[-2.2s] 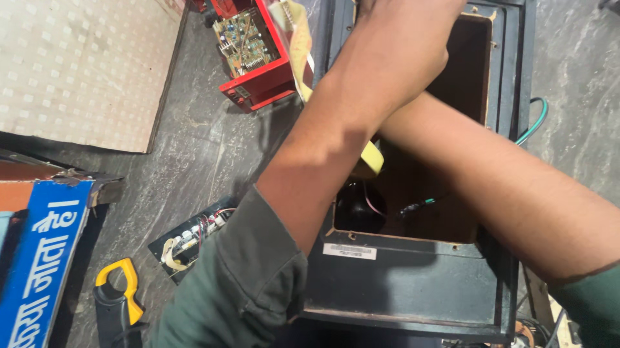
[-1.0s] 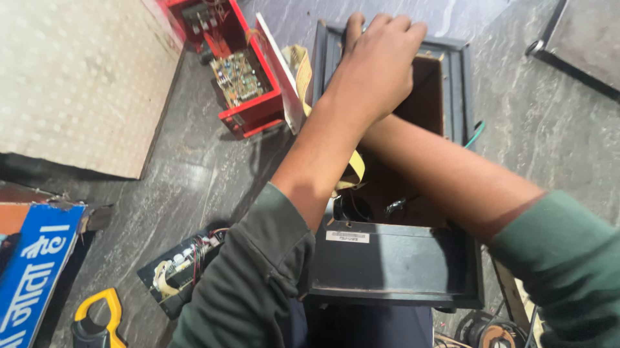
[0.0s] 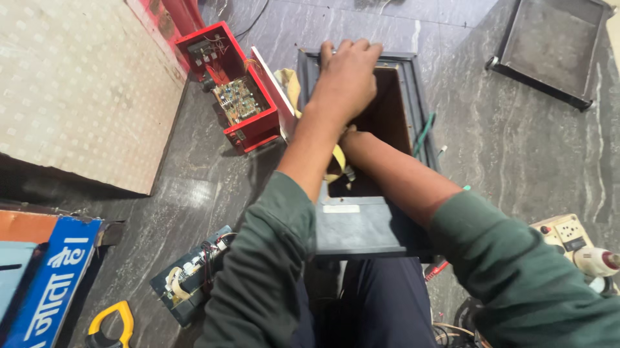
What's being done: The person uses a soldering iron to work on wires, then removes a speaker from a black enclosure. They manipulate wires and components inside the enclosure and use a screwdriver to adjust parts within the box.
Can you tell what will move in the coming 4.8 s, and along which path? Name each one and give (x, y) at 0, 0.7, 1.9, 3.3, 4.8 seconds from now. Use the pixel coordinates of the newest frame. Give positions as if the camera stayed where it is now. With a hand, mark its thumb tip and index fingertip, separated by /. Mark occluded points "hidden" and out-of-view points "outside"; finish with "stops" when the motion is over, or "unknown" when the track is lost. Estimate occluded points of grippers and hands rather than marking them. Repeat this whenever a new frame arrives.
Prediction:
black speaker enclosure: (368, 159) (377, 174) (358, 162) stops
round speaker driver with brass-colored frame: hidden hidden (349, 112) (343, 112) (341, 103)
left hand: (364, 71)/(377, 53) (383, 84)/(400, 64) (333, 101)/(340, 93) (324, 91)/(331, 97) (323, 84)/(326, 88)
right hand: (296, 112)/(297, 102) (312, 138)/(311, 128) (375, 110)/(361, 96) (377, 105)/(370, 100) (469, 174)/(486, 177)

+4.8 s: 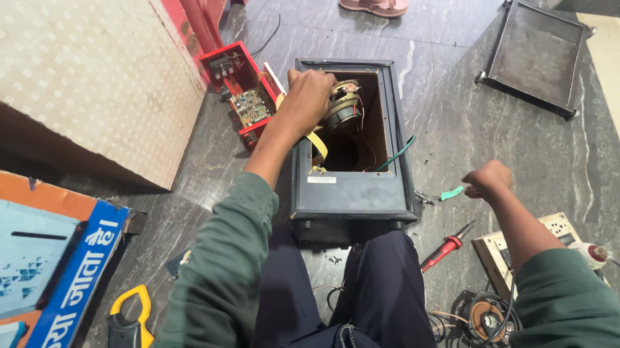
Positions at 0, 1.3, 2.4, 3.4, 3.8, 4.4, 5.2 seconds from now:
round speaker driver with brass-colored frame: (341, 106) (351, 106) (358, 91) (357, 91) (364, 90) (348, 86) (355, 96)
left hand: (326, 90)/(328, 93) (342, 85)/(343, 91) (342, 72)/(345, 70) (342, 73)/(343, 70) (347, 71)/(349, 68) (330, 69)/(331, 65) (341, 75)/(342, 72)
right hand: (462, 176)/(478, 179) (428, 91)/(427, 97) (384, 95)/(388, 102) (382, 99)/(386, 97) (388, 99)/(391, 95) (378, 98)/(383, 89) (411, 90)/(409, 85)

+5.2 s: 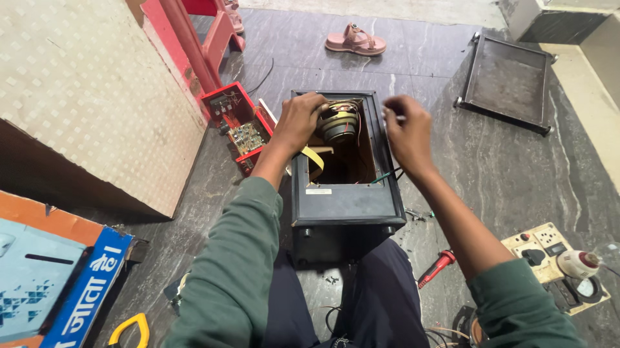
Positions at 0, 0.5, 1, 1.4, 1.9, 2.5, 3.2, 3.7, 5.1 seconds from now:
round speaker driver with brass-colored frame: (339, 122) (332, 114) (337, 113) (331, 113) (342, 107) (329, 119) (341, 123) (360, 128) (342, 138)
left hand: (325, 104)/(326, 102) (313, 101)/(315, 100) (319, 98)/(321, 97) (310, 99)/(310, 98) (321, 95)/(322, 92) (322, 106)/(321, 106) (337, 114)/(336, 111) (354, 128)/(358, 116) (340, 136)/(337, 126)
right hand: (389, 114)/(387, 110) (352, 116)/(355, 105) (383, 105)/(385, 105) (409, 134)/(408, 125) (361, 126)/(365, 115) (339, 103)/(348, 101) (363, 128)/(354, 111) (372, 130)/(367, 114) (353, 162)/(356, 161)

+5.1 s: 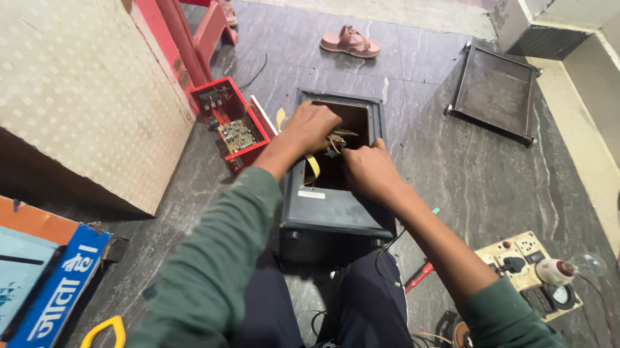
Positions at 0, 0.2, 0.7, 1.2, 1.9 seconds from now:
black speaker enclosure: (337, 182) (328, 182) (323, 179) stops
left hand: (334, 139)/(331, 128) (321, 137)/(318, 128) (320, 136)/(316, 129) (312, 134)/(314, 132) (327, 142)/(329, 136)
right hand: (346, 166)/(349, 165) (343, 177)/(340, 171) (351, 152)/(341, 147) (343, 128)/(343, 129) (336, 137)/(331, 137)

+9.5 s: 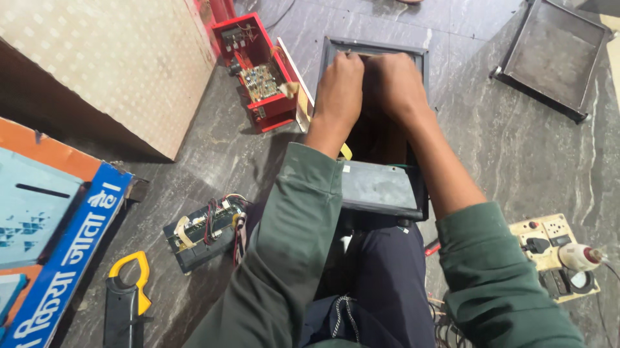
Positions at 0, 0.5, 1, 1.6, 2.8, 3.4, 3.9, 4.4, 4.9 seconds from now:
black speaker enclosure: (373, 143) (367, 144) (377, 139) (362, 147) (371, 152) (366, 147) (368, 142) (366, 191) (384, 155)
left hand: (350, 74)/(353, 65) (345, 101)/(349, 88) (355, 147)/(348, 136) (371, 115)/(368, 102) (379, 127)/(363, 115) (387, 110)/(377, 103) (383, 145)/(368, 143) (374, 244)/(356, 230) (397, 217)/(376, 205)
right hand: (370, 78)/(371, 76) (361, 81)/(359, 78) (385, 59)/(373, 51) (383, 41)/(381, 34) (407, 131)/(404, 122) (423, 100)/(431, 67) (412, 115)/(434, 110) (403, 208)/(425, 197) (421, 184)/(452, 160)

